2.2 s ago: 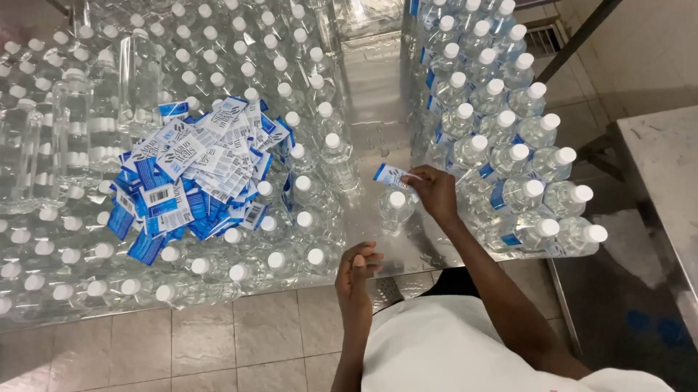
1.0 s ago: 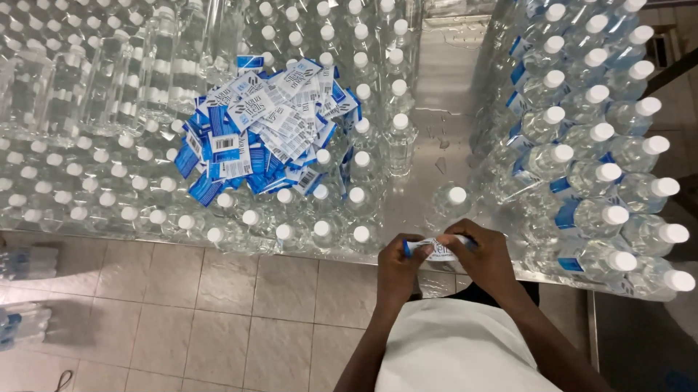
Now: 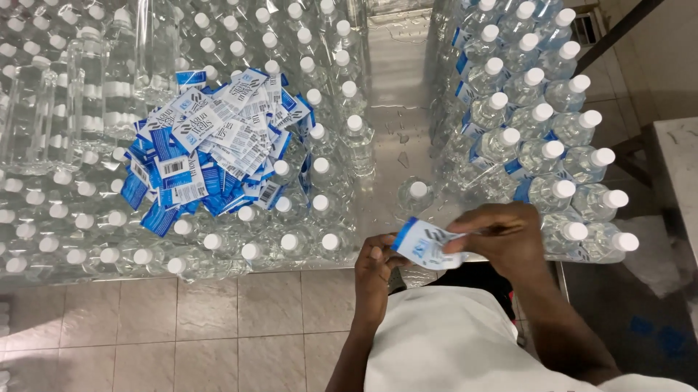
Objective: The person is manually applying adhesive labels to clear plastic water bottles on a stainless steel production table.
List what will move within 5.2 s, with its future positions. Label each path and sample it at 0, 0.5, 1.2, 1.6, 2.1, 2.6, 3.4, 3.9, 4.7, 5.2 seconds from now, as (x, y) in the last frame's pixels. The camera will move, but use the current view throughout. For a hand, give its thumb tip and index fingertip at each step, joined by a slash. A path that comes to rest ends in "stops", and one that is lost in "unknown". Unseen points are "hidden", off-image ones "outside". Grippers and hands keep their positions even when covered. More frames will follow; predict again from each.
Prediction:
blue and white bottle label: (430, 245) (451, 184) (465, 212) (442, 184) (441, 216) (446, 193) (402, 243) (400, 233) (405, 240) (420, 241)
left hand: (381, 250)/(394, 240) (386, 256)/(399, 250) (404, 255)/(413, 246) (405, 243)/(414, 232) (407, 241)/(406, 220) (399, 243)/(405, 227) (386, 233)/(388, 249) (387, 243)/(395, 236) (392, 244)/(385, 221) (405, 249)/(408, 236)
right hand: (448, 245)/(453, 229) (478, 185)/(487, 184) (466, 205)/(474, 200) (452, 188)/(455, 168) (444, 215)/(450, 198) (443, 174)/(452, 176) (411, 246)/(412, 232) (418, 252)/(418, 234) (421, 260)/(422, 247) (437, 255)/(435, 245)

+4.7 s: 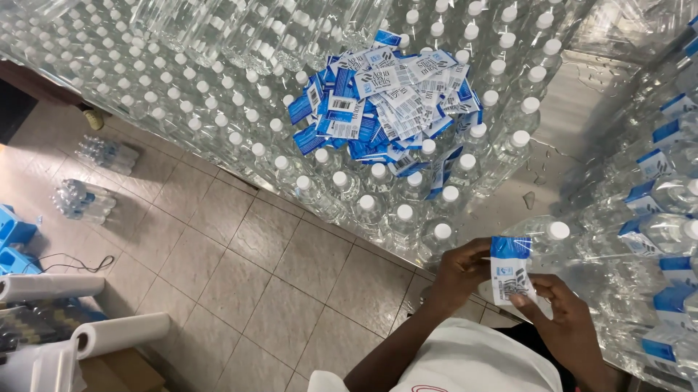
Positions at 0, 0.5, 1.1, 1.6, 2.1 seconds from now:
blue and white bottle label: (511, 270) (529, 280) (536, 236) (611, 240) (555, 230)
left hand: (500, 267)/(504, 243) (507, 278)/(520, 268) (488, 267)/(501, 263) (486, 273)/(500, 268) (487, 275)/(499, 272)
right hand: (517, 298)/(522, 287) (540, 301)/(542, 292) (549, 240)/(553, 237) (630, 234)/(631, 237) (551, 242)/(556, 237)

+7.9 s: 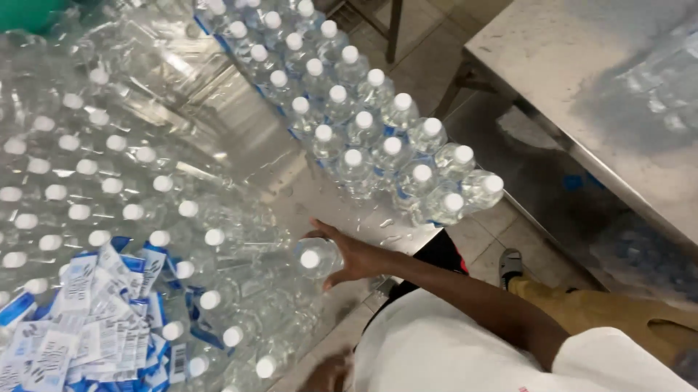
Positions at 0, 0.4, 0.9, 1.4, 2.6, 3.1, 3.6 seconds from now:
clear water bottle with white cap: (316, 258) (319, 248) (336, 249) (335, 250) (338, 248) (365, 236) (384, 216)
left hand: (334, 344)/(338, 333) (312, 272)/(293, 255) (315, 262)/(310, 247) (313, 262)/(310, 246) (314, 263)/(315, 258) (334, 253)/(330, 240) (380, 240)/(352, 220)
right hand: (325, 286)/(313, 214) (330, 273)/(321, 216) (345, 286)/(343, 217) (346, 270)/(338, 224) (343, 270)/(336, 227) (361, 261)/(366, 224) (383, 243)/(405, 238)

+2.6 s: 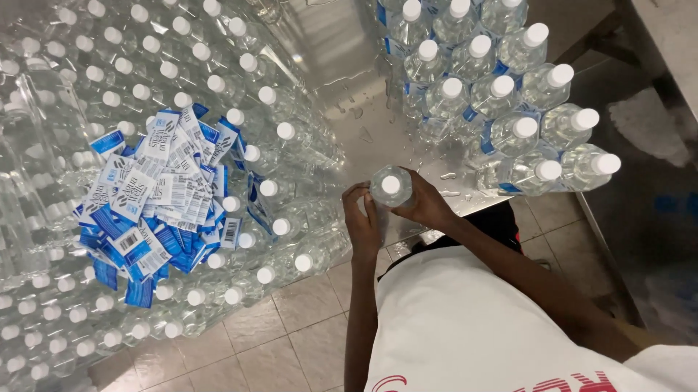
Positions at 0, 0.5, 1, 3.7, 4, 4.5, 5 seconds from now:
clear water bottle with white cap: (390, 188) (422, 185) (447, 172) hidden hidden hidden (465, 143)
blue and white bottle label: hidden hidden hidden hidden hidden (157, 252) (176, 241)
left hand: (366, 194)/(367, 189) (387, 190)/(387, 176) (436, 193)/(413, 165) outside/(310, 376) (316, 375)/(320, 358) (327, 378)/(331, 360) (331, 359)/(338, 345)
right hand: (389, 210)/(395, 167) (410, 207)/(426, 174) (437, 197)/(461, 200) unknown

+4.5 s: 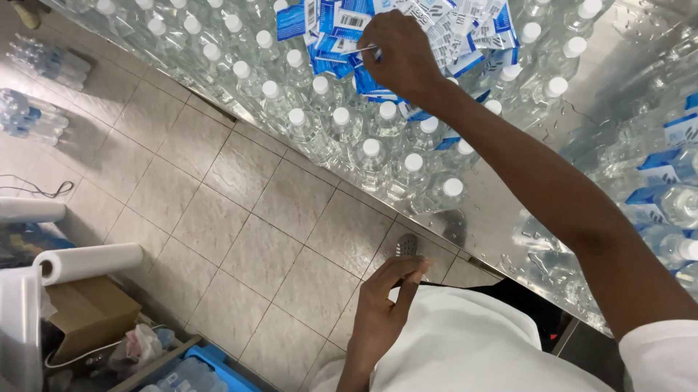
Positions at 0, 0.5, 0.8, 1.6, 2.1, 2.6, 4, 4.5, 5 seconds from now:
blue and white bottle label: hidden (399, 6) outside (455, 243) (477, 227) (515, 233) (504, 238) (512, 244) (495, 266)
clear water bottle with white cap: (541, 110) (541, 110) (541, 110) (520, 111) (528, 186) (542, 202) stops
blue and white bottle label: (358, 49) (380, 58) stops
left hand: (417, 274)/(430, 266) (439, 265)/(450, 263) (435, 243)/(447, 231) (458, 239)/(446, 232) (475, 208)/(474, 198) (514, 221)/(505, 214) (490, 203)/(490, 229) (499, 232)/(500, 212) (485, 228)/(487, 213)
right hand: (362, 49)/(363, 49) (418, 0)/(444, 3) (483, 7)/outside (492, 129)/(544, 103) (499, 194)/(547, 173) (582, 261)/(584, 215) (507, 238)/(513, 235) (516, 236)/(511, 227) (500, 245)/(492, 236)

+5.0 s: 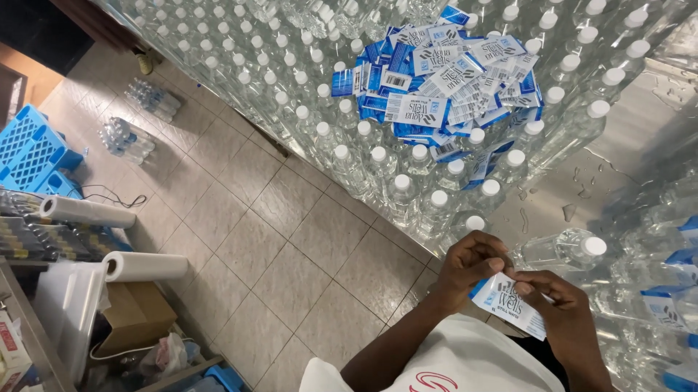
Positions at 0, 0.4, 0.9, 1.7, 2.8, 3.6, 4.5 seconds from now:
blue and white bottle label: (510, 304) (516, 302) (536, 323) (532, 350) (606, 244) (582, 242) (583, 254)
left hand: (499, 264)/(503, 251) (526, 275)/(524, 266) (561, 293)/(541, 310) (546, 325)/(555, 319) (611, 243)/(577, 241) (604, 229)/(621, 228) (569, 234)/(599, 223)
right hand: (518, 286)/(511, 277) (522, 298)/(516, 285) (561, 317)/(556, 314) (559, 346)/(551, 343) (605, 274)/(602, 262) (563, 271)/(570, 267) (564, 270)/(579, 272)

